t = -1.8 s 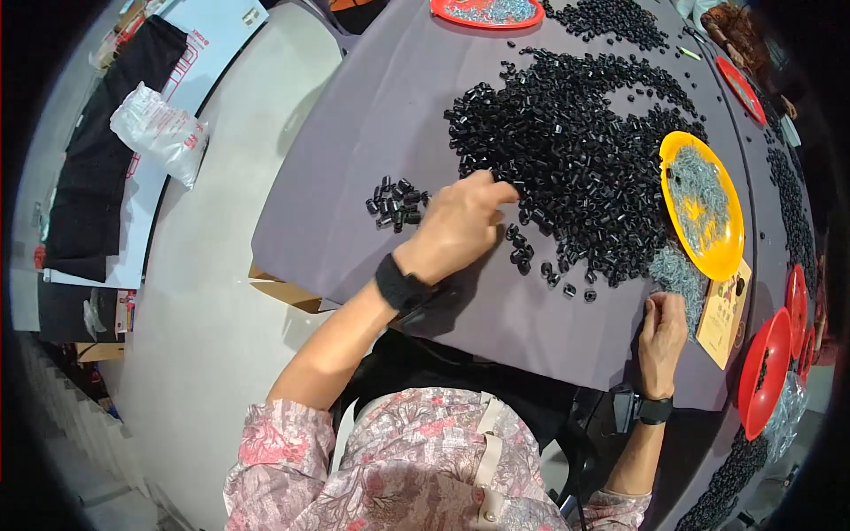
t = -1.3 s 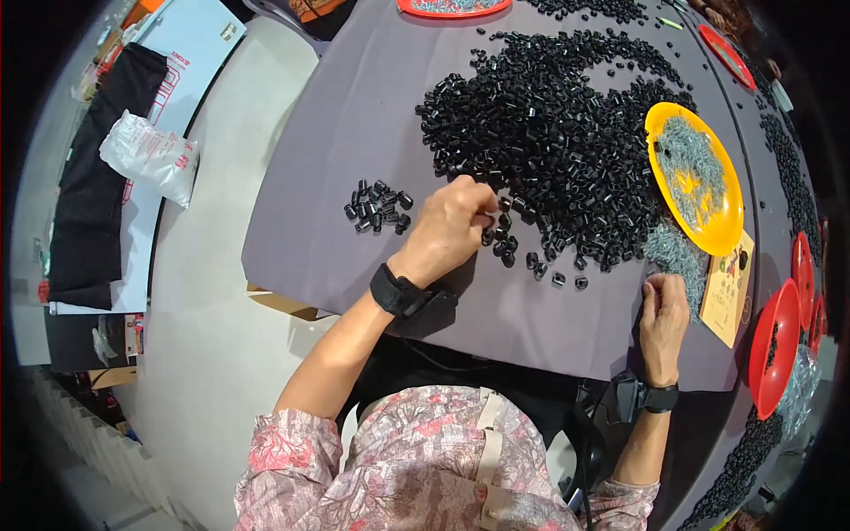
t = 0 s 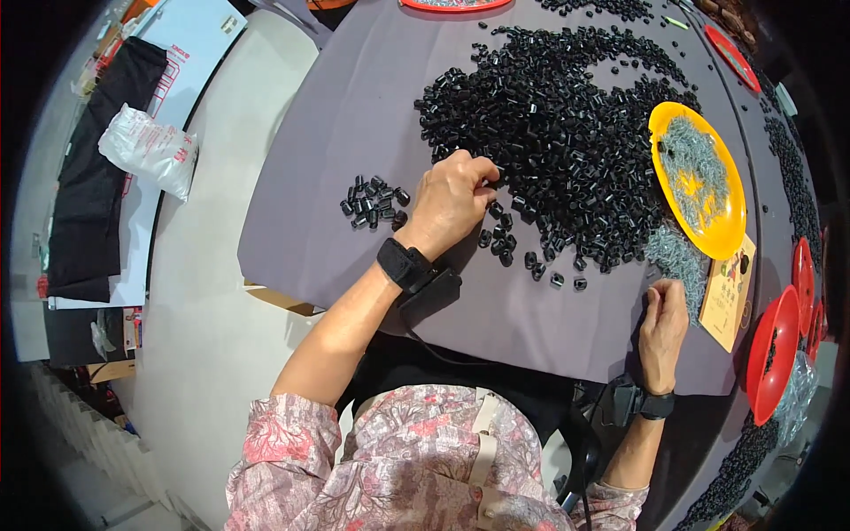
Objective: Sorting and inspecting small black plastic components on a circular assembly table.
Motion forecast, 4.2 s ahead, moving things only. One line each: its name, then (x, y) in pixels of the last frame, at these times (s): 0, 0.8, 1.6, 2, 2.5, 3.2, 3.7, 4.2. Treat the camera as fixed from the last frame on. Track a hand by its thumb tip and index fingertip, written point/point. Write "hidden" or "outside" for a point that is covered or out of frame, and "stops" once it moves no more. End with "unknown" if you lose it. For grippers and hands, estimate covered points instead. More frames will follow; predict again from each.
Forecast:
black plastic barrel housing: hidden hidden hidden hidden hidden (497, 251) (492, 271) (508, 284)
small black plastic plunger: hidden hidden (502, 280) (505, 299) (468, 271) (471, 260) (488, 272) hidden
small metal spring: hidden (589, 314) (520, 288) (512, 300) (477, 270) (478, 259) hidden hidden
left hand: (486, 189)/(487, 180) (489, 193)/(503, 184) (493, 273)/(500, 267) (496, 294)/(502, 290) (459, 269)/(464, 263) (462, 261)/(468, 254) (480, 271)/(484, 261) (501, 282)/(506, 279)
right hand: (657, 287)/(659, 290) (597, 321)/(599, 318) (532, 301)/(526, 291) (523, 308)/(518, 300) (507, 273)/(503, 263) (507, 252)/(505, 241) (502, 274)/(499, 266) (518, 284)/(516, 275)

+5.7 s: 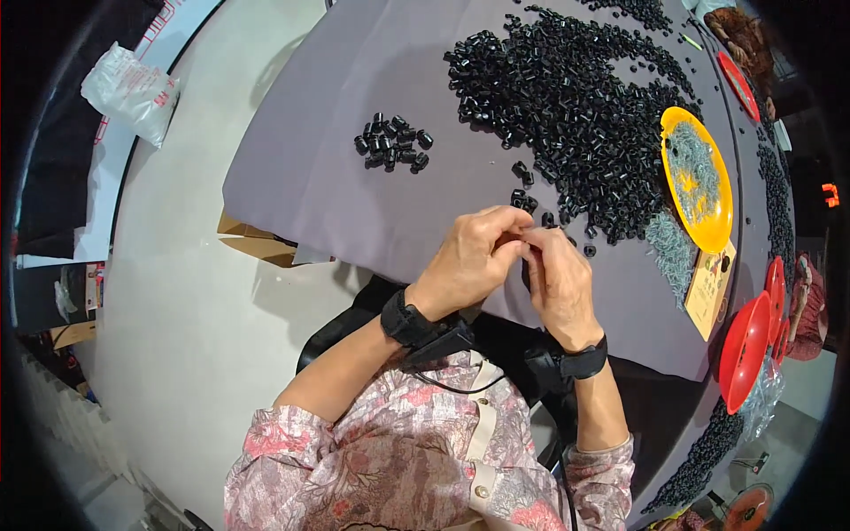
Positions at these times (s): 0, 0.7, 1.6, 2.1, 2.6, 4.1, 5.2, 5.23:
small metal spring: hidden hidden hidden hidden hidden (619, 274) (603, 254) (605, 254)
left hand: (518, 240)/(527, 223) (522, 244)/(524, 243) (479, 200)/(482, 184) (508, 227)/(515, 213) (543, 212)/(555, 202) (617, 274)/(612, 272) (600, 233)/(596, 237) (595, 221)/(592, 224)
right hand: (531, 249)/(529, 234) (528, 257)/(537, 232) (654, 259)/(653, 250) (645, 262)/(647, 254) (644, 260)/(648, 256) (621, 276)/(635, 257) (611, 257)/(607, 257) (610, 256)/(607, 256)

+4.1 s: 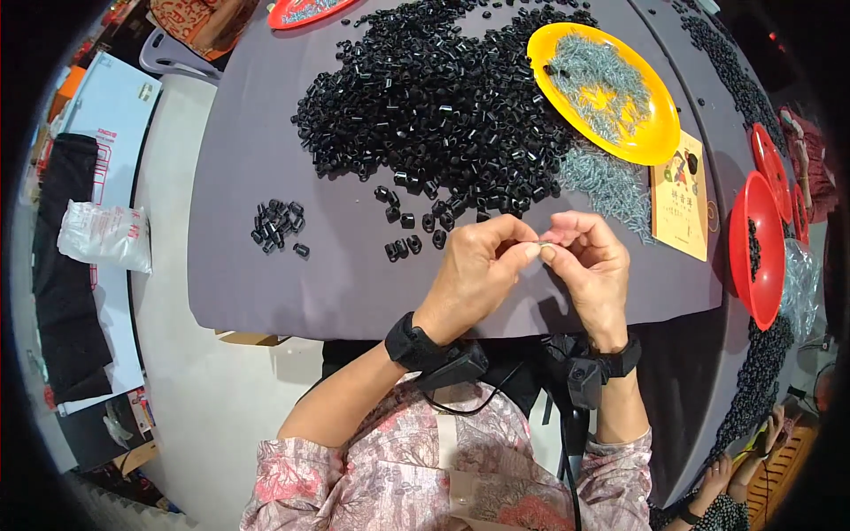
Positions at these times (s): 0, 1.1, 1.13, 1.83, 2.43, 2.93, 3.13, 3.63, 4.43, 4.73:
small black plastic plunger: hidden hidden hidden hidden hidden hidden (389, 240) (412, 263) (401, 295) (387, 276)
small metal spring: (541, 246) (513, 232) (515, 232) (507, 246) (501, 247) (500, 250) (450, 256) (419, 262) (406, 293) (392, 272)
left hand: (536, 247)/(533, 245) (490, 215)/(492, 220) (479, 206)/(481, 209) (373, 229)/(379, 208) (356, 218)/(357, 205) (358, 211)/(353, 207) (383, 238)/(389, 237) (402, 261)/(413, 258) (395, 301)/(406, 291) (384, 285)/(389, 277)
right hand: (543, 246)/(551, 219) (522, 232)/(519, 233) (522, 231)/(519, 232) (516, 244)/(517, 243) (513, 245)/(513, 243) (511, 249)/(510, 248) (456, 260)/(453, 256) (429, 259)/(425, 256) (419, 301)/(401, 292) (415, 248)/(398, 233)

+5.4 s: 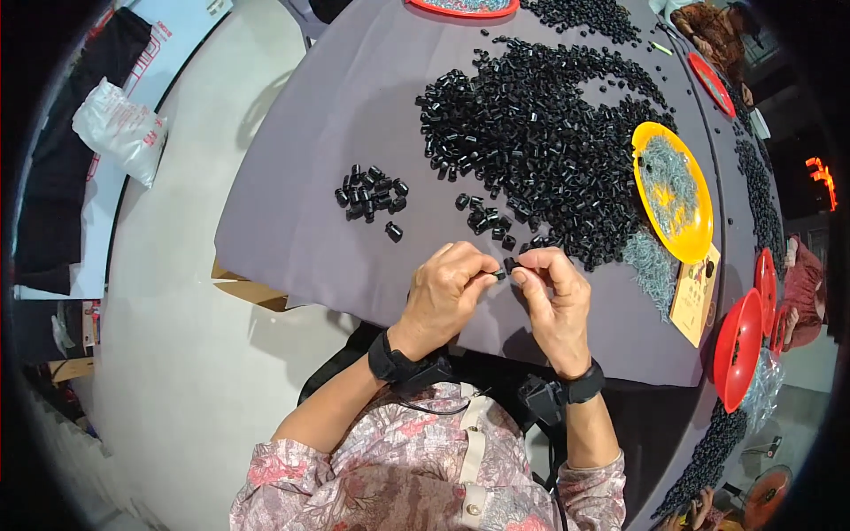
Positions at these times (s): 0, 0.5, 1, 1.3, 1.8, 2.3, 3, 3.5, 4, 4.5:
black plastic barrel housing: (511, 265) (491, 276) (474, 280) hidden hidden hidden hidden hidden hidden hidden
left hand: (489, 277)/(490, 269) (482, 278)/(486, 265) (468, 280)/(483, 252) (472, 278)/(480, 262) (472, 281)/(474, 279) (468, 289)/(476, 281) (468, 286)/(466, 281) (468, 290)/(466, 289) (472, 290)/(477, 283) (403, 245)/(413, 239)
right hand: (519, 271)/(523, 265) (506, 280)/(502, 271) (490, 285)/(485, 277) (491, 287)/(485, 280) (488, 287)/(488, 270) (483, 292)/(479, 279) (483, 296)/(480, 281) (481, 297)/(480, 284) (490, 297)/(486, 274) (636, 284)/(635, 274)

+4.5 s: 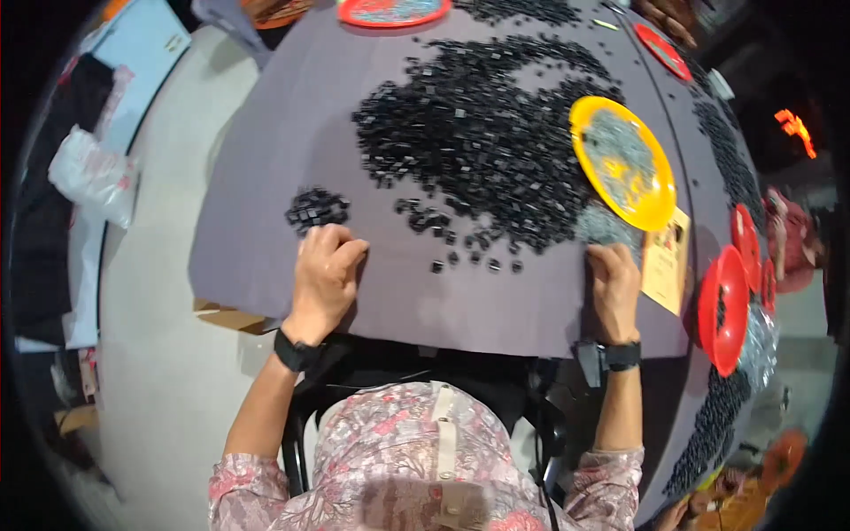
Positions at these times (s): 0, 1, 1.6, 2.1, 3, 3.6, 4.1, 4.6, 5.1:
black plastic barrel housing: hidden (439, 268) hidden hidden (449, 265) (467, 269) (457, 278) stops
small black plastic plunger: hidden hidden (445, 271) (446, 285) (427, 289) (439, 278) (450, 281) hidden hidden
small metal spring: hidden (529, 279) (474, 268) (451, 285) (434, 286) (445, 276) hidden hidden hidden
left hand: (355, 255)/(362, 247) (383, 188)/(389, 184) (440, 273)/(447, 264) (440, 287)/(440, 278) (423, 295)/(426, 281) (434, 284)/(433, 274) (443, 284)/(445, 274) (447, 275)/(452, 256) (446, 285)/(450, 251)
right hand: (599, 260)/(596, 251) (544, 279)/(539, 269) (484, 271)/(478, 268) (461, 287)/(458, 276) (460, 269)/(454, 254) (470, 273)/(457, 262) (463, 281)/(450, 269) stops

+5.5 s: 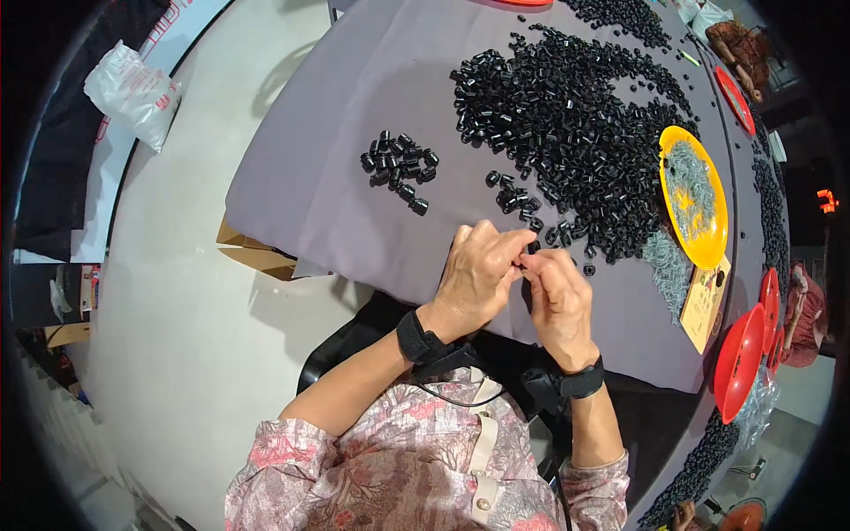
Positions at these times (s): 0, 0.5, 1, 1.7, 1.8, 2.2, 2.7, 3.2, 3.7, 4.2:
left hand: (511, 268)/(529, 238) (525, 274)/(529, 261) (514, 272)/(522, 260) (520, 269)/(529, 245) (519, 272)/(527, 247) (517, 277)/(523, 264) (513, 273)/(522, 264) (507, 264)/(508, 259) (419, 195)/(412, 190) (469, 178)/(473, 167)
right hand: (536, 275)/(526, 260) (530, 281)/(526, 260) (525, 284)/(523, 259) (524, 280)/(520, 263) (526, 280)/(523, 263) (523, 281)/(521, 260) (523, 279)/(519, 262) (626, 278)/(630, 267) (646, 263)/(649, 256) (647, 276)/(650, 259)

